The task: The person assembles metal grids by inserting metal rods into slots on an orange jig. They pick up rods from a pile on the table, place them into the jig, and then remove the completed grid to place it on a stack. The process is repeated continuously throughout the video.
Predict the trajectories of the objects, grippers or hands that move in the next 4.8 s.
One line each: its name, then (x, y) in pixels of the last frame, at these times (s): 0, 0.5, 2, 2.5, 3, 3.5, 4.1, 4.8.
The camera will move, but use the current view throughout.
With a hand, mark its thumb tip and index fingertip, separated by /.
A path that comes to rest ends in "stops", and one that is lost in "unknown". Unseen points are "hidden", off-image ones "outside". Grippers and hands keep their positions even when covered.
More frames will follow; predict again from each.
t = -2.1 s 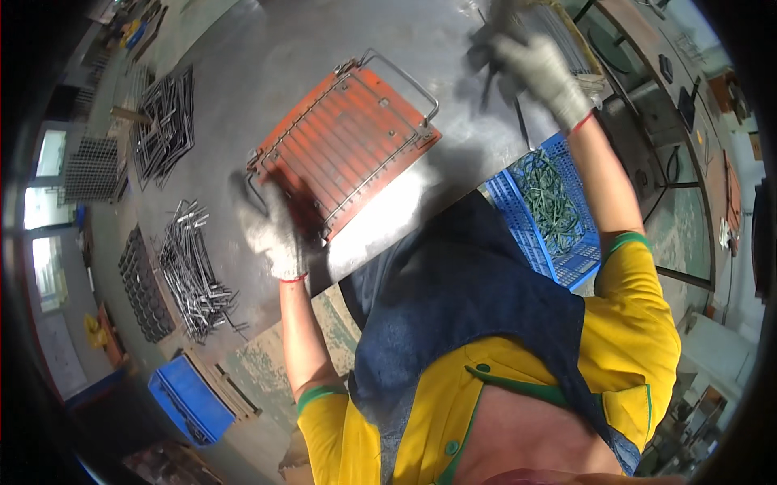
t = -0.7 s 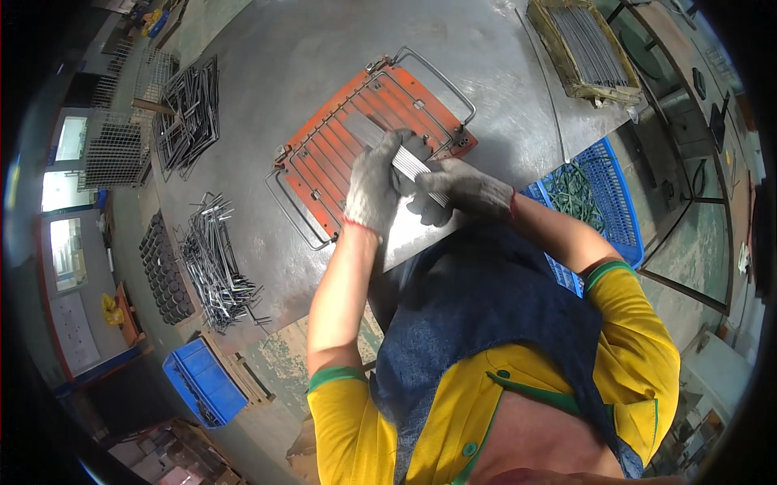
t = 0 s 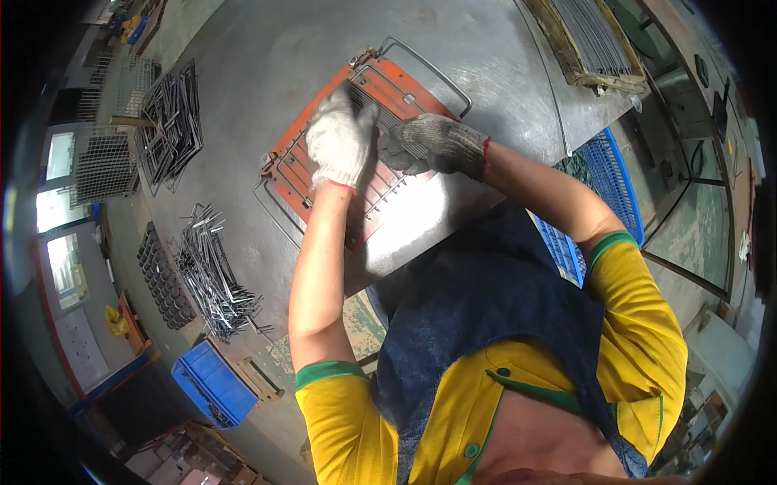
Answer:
orange jig with wire frame: (362, 145) (362, 145) (360, 152) (365, 148) (375, 153) stops
bundle of straight metal rods: (380, 115) (410, 130) (356, 160) (370, 157) stops
bent metal rod: hidden hidden hidden hidden hidden hidden (208, 272) (269, 187)
left hand: (376, 106)/(358, 96) (401, 99)/(383, 81) (332, 209)/(319, 179) (333, 172)/(309, 150) (302, 110)/(299, 114) (407, 135)/(402, 112) (209, 268)/(207, 272) (263, 179)/(274, 168)
right hand: (398, 164)/(392, 154) (448, 65)/(452, 46) (447, 86)/(443, 75) (449, 83)/(444, 76) (465, 104)/(461, 89) (518, 69)/(506, 58) (597, 20)/(588, 3) (392, 180)/(380, 172)

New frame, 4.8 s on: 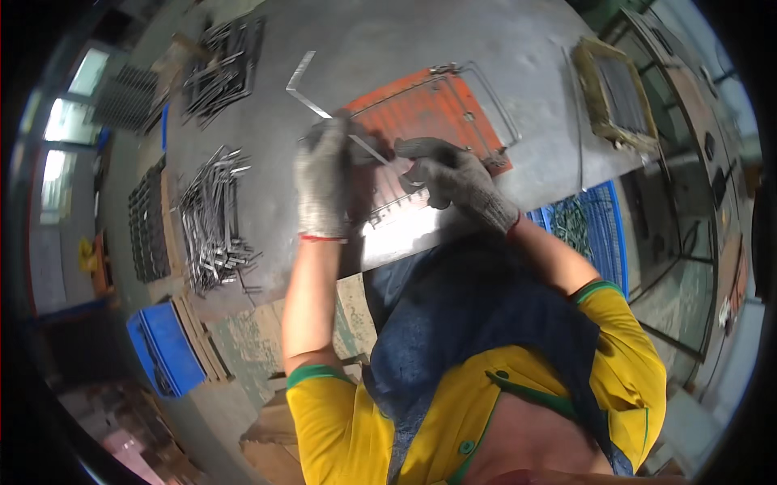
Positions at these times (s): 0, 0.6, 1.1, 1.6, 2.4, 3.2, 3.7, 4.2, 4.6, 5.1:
orange jig with wire frame: (419, 139) (419, 139) (419, 139) (419, 139) (419, 139) (419, 139) (419, 139) (422, 138) (419, 145) (484, 45)
bundle of straight metal rods: (419, 139) (419, 139) (419, 139) (419, 139) (419, 139) (419, 139) (419, 139) (422, 138) (419, 145) (485, 45)
bent metal rod: (334, 121) (460, 110) (458, 113) (461, 114) (461, 114) (461, 114) (461, 114) hidden hidden hidden
bent metal rod: hidden hidden hidden hidden (218, 198) (361, 162) (359, 178) (358, 175) hidden hidden
left hand: (324, 119)/(334, 116) (455, 111)/(446, 112) (468, 115)/(451, 102) (442, 112)/(427, 94) (226, 198)/(223, 201) (375, 169)/(364, 162) (379, 178)/(369, 164) (369, 177)/(355, 161) (341, 208)/(355, 227) (472, 91)/(477, 109)
right hand: (435, 158)/(423, 152) (492, 155)/(484, 144) (495, 154)/(509, 120) (529, 123)/(526, 109) (525, 121)/(525, 106) (408, 209)/(396, 198) (391, 234)/(390, 208) (395, 214)/(388, 201) (501, 193)/(496, 183) (489, 190)/(488, 175)

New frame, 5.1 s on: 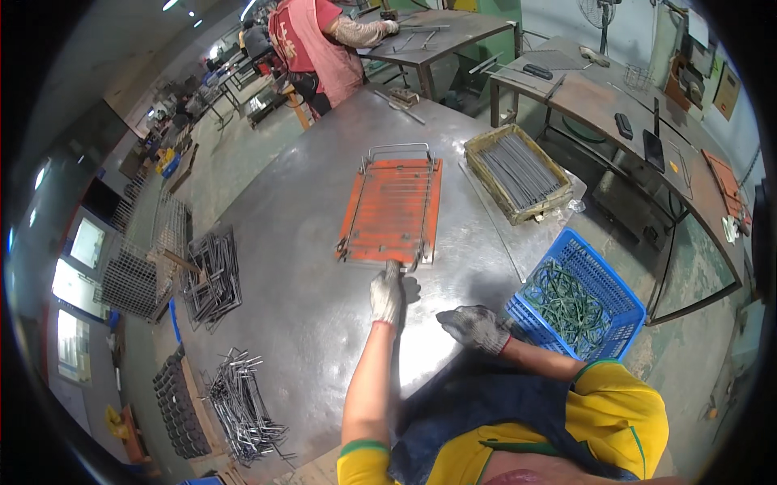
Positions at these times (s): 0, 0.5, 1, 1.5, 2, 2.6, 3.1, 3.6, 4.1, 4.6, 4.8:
orange jig with wire frame: (391, 212) (393, 191) stops
bundle of straight metal rods: (391, 212) (393, 190) stops
left hand: (394, 262)/(406, 272) (354, 363)/(343, 354) (352, 362)/(340, 357) (343, 359)/(330, 352) (338, 352)/(325, 344) (327, 342)/(317, 336) (327, 346)/(316, 338) (326, 346)/(317, 340) (323, 341)/(314, 336) (316, 334)/(308, 330) (314, 331)/(307, 328)
right hand: (444, 330)/(439, 318) (430, 290)/(433, 284) (402, 291)/(405, 284) (397, 294)/(402, 286) (405, 297)/(402, 288) (411, 304)/(401, 293) (401, 311)/(399, 302) (401, 309)/(398, 300) (410, 305)/(401, 295) stops

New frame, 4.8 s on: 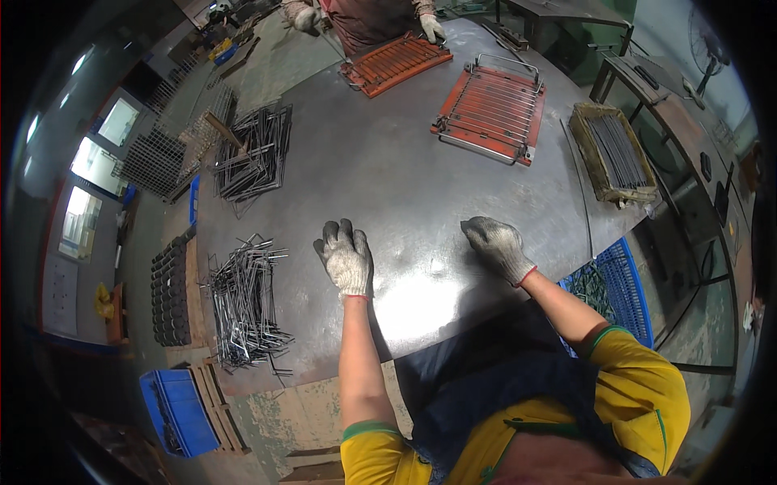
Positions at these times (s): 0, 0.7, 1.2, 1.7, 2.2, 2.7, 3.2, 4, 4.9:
orange jig with wire frame: (396, 64) (396, 64) (396, 64) (368, 141) (381, 195) (410, 246) (411, 246) (405, 243) (419, 238)
bundle of straight metal rods: hidden hidden hidden hidden hidden (598, 139) (612, 137) (613, 128) (452, 265)
left hand: (356, 231)/(348, 226) (353, 230)/(343, 220) (351, 216)/(338, 209) (356, 182)/(336, 190) (342, 259)/(338, 252) (349, 304)/(325, 284) (336, 282)/(327, 274) (334, 286)/(322, 279) (471, 274)/(468, 256)
right hand: (471, 237)/(465, 226) (465, 233)/(463, 225) (465, 234)/(465, 229) (467, 239)/(465, 231) (594, 150)/(594, 144) (596, 143)/(596, 144) (609, 136)/(611, 146) (613, 126)/(611, 127) (467, 291)/(465, 274)

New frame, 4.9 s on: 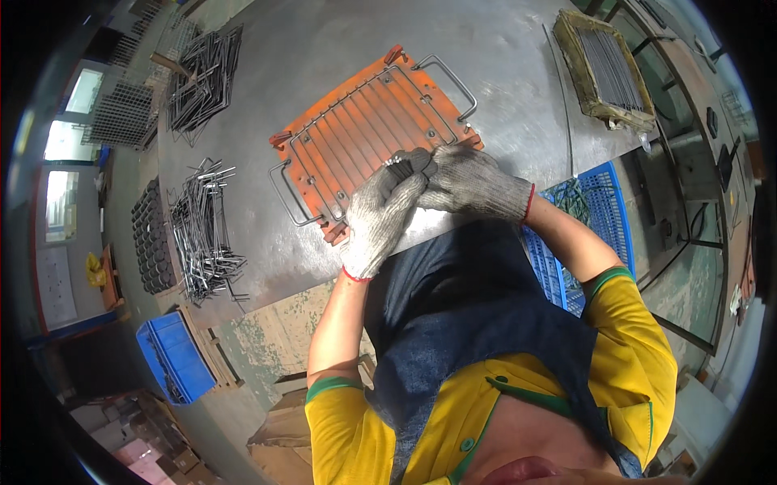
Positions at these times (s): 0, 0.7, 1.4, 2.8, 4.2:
bundle of straight metal rods: (401, 167) (411, 204) (394, 116) (386, 143) (372, 147)
left hand: (420, 178)/(419, 157) (427, 204)/(432, 181) (390, 101)/(408, 106) (391, 133)/(387, 103) (356, 172)/(342, 136)
right hand: (421, 199)/(421, 179) (417, 209)/(410, 195) (403, 152)/(393, 157) (460, 99)/(461, 84) (464, 96)/(467, 84)

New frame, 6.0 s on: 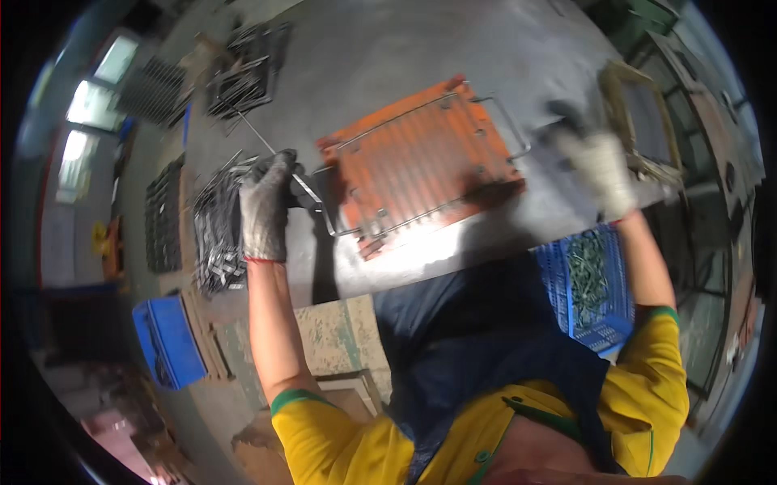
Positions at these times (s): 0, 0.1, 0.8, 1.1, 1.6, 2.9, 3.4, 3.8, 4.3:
bent metal rod: (277, 155) (403, 166) (468, 134) stops
bent metal rod: hidden hidden hidden hidden hidden (237, 202) (346, 197) (370, 175) (367, 190)
left hand: (284, 162)/(290, 167) (393, 136)/(400, 139) (482, 142)/(463, 142) (487, 143)/(472, 125) (486, 146)/(476, 125) (246, 203)/(244, 208) (324, 168)/(339, 167) (379, 182)/(370, 174) (382, 192)/(374, 180)
right hand: (572, 137)/(562, 115) (484, 198)/(475, 159) (499, 183)/(498, 175) (499, 185)/(498, 174) (502, 189)/(507, 175) (523, 159)/(526, 139) (447, 222)/(441, 191) (408, 234)/(395, 224) (389, 254)/(392, 240)

